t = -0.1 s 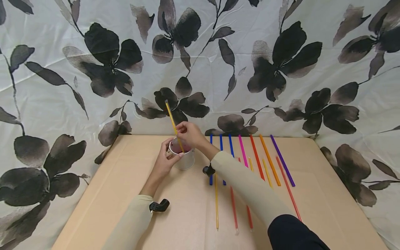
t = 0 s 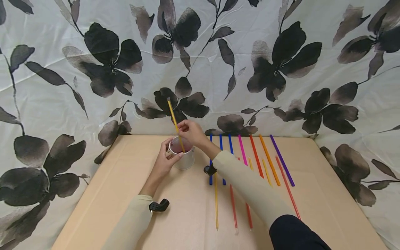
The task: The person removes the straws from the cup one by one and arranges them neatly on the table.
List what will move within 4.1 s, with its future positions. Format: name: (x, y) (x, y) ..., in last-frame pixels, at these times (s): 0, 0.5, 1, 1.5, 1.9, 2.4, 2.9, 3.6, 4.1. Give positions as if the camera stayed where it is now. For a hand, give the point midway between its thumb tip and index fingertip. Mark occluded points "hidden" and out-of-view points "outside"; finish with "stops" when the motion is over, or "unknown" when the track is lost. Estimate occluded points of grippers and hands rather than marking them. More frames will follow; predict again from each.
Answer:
yellow wrapped straw: (176, 126) (183, 120) (190, 114) (202, 109) (215, 115) (234, 131) (256, 143) (283, 161) (298, 169)
right hand: (176, 131) (181, 122) (187, 113) (200, 109) (213, 119) (231, 129) (254, 136) (280, 151) (295, 161)

